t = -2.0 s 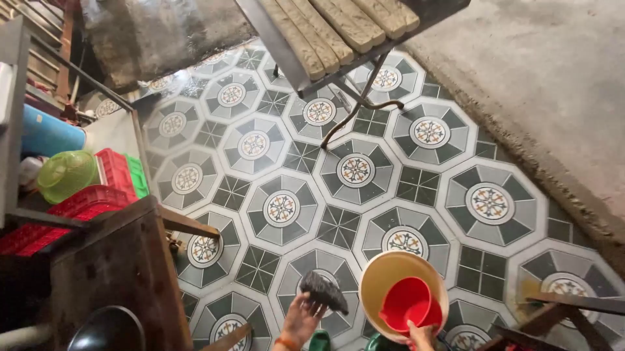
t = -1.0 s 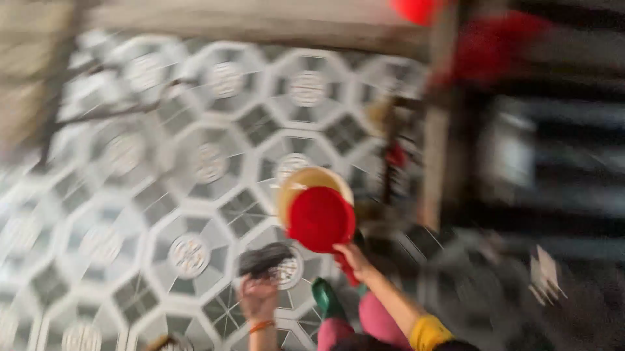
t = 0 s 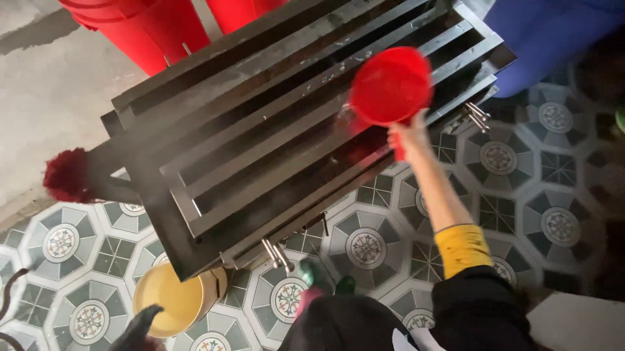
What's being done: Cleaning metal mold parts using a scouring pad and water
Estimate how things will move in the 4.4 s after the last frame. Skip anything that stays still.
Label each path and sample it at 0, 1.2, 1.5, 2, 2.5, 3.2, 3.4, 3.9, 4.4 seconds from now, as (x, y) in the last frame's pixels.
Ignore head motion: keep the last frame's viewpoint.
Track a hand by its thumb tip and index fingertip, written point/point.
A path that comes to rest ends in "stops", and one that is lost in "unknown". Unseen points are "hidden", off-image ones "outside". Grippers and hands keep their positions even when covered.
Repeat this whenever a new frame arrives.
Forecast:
red plastic water scoop: (392, 88) (468, 9) outside (435, 3) (484, 42) (218, 146) (118, 224) (163, 292) (189, 289)
steel wool scouring pad: (137, 331) (310, 126) (281, 187) (287, 194) (263, 309) outside outside outside outside
left hand: (168, 337)/(166, 303) (304, 140)/(302, 142) (285, 199)/(281, 199) (288, 213)/(287, 208) (272, 329)/(269, 327) outside outside outside outside
right hand: (391, 122)/(420, 103) (499, 31)/(487, 26) (524, 8)/outside (458, 33)/(450, 20) (505, 50)/(503, 49) (267, 170)/(246, 140) (170, 259)/(164, 243) (185, 295)/(190, 290) (199, 291)/(206, 288)

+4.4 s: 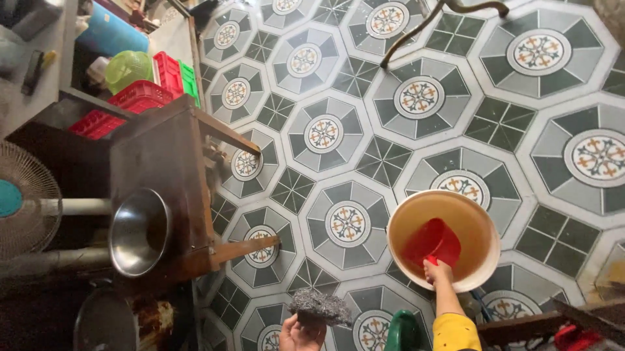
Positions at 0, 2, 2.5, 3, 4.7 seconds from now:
steel wool scouring pad: (320, 307) hidden outside outside outside

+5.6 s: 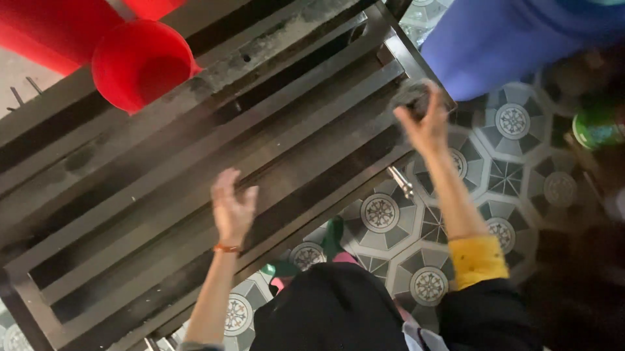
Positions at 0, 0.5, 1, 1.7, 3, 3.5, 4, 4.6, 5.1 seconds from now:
steel wool scouring pad: (413, 99) (350, 139) (259, 211) (152, 282) (416, 90) (309, 128) (267, 162) (202, 200) (253, 156)
left hand: (253, 190)/(238, 173) (190, 224)/(168, 212) (178, 240)/(149, 230) outside (250, 201)/(235, 173) (250, 198)/(235, 173) (246, 209)/(233, 186) (168, 263)/(157, 264) (116, 296)/(127, 303)
right hand: (387, 121)/(404, 93) (337, 139)/(332, 145) (252, 224)/(236, 213) (153, 298)/(123, 299) (407, 102)/(416, 82) (318, 132)/(305, 117) (274, 175)/(258, 150) (214, 215)/(187, 200) (264, 166)/(245, 147)

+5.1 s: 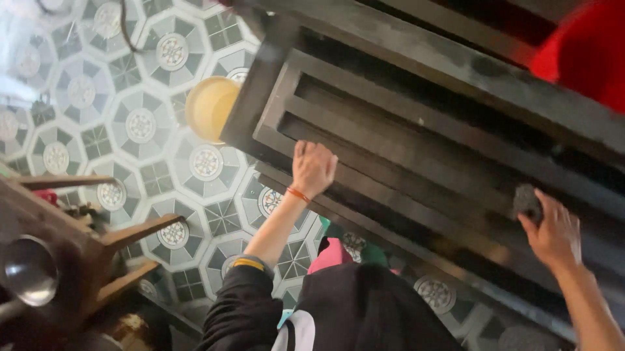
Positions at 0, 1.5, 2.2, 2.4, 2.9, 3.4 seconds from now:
steel wool scouring pad: (528, 203) (495, 155) outside (548, 181) (593, 204) (613, 214)
slatted metal mold frame: (449, 175) (449, 175) (460, 205) (469, 206) (518, 214) (532, 221)
left hand: (333, 155)/(326, 164) (275, 129)/(265, 103) (441, 141)/(441, 127) (543, 191)/(538, 184) (557, 211)/(556, 187) (560, 220)/(545, 193)
right hand: (522, 219)/(538, 191) (482, 153)/(504, 151) outside (551, 200)/(576, 191) (585, 218)/(619, 212) (613, 233)/outside

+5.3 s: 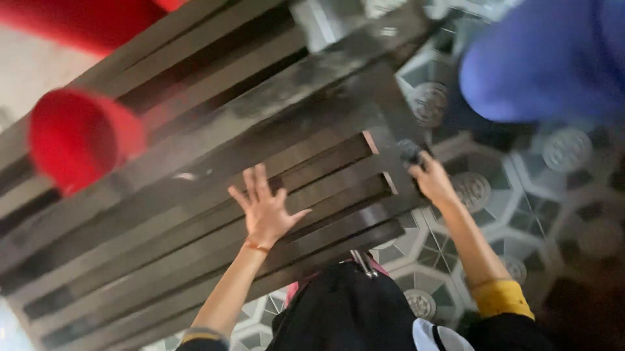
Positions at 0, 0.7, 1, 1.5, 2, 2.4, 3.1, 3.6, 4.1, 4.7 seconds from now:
steel wool scouring pad: (410, 153) (383, 98) (408, 149) (326, 188) (318, 219) (362, 182) (309, 222) (284, 244) (249, 260) (206, 282)
slatted metal mold frame: (225, 244) (225, 244) (225, 244) (224, 225) (227, 213) (227, 196) stops
left hand: (308, 214)/(287, 192) (301, 204)/(277, 186) (299, 204)/(276, 185) (279, 199)/(271, 188) (254, 223)/(238, 202) (227, 234)/(210, 211) (218, 223)/(201, 201) (221, 225)/(203, 205) (175, 251)/(156, 234) (128, 267)/(105, 264)
right hand: (408, 159)/(414, 144) (388, 119)/(386, 104) (408, 162)/(406, 149) (314, 199)/(304, 185) (324, 225)/(320, 208) (346, 193)/(356, 179) (308, 227)/(326, 226) (277, 244)/(296, 243) (256, 254)/(265, 251) (221, 271)/(217, 268)

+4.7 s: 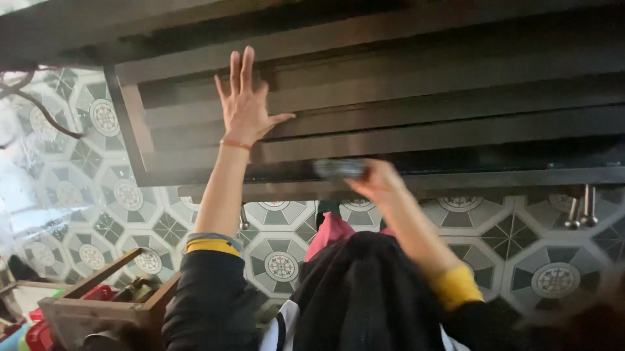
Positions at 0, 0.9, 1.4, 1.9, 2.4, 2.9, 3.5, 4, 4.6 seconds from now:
steel wool scouring pad: (341, 170) (310, 165) (238, 164) (199, 162) (224, 153) (230, 154) (299, 166) (603, 148) outside
left hand: (295, 113)/(267, 98) (167, 117)/(144, 93) (148, 119)/(145, 95) (140, 113)/(116, 98) (141, 113)/(147, 83) (158, 109)/(139, 85) (237, 115)/(212, 81) (354, 105)/(342, 70) (359, 101)/(342, 69)
right hand: (365, 165)/(358, 160) (311, 163)/(312, 154) (251, 159)/(250, 156) (186, 152)/(180, 152) (232, 157)/(220, 140) (247, 160)/(231, 143) (322, 169)/(303, 158) outside/(616, 142) outside

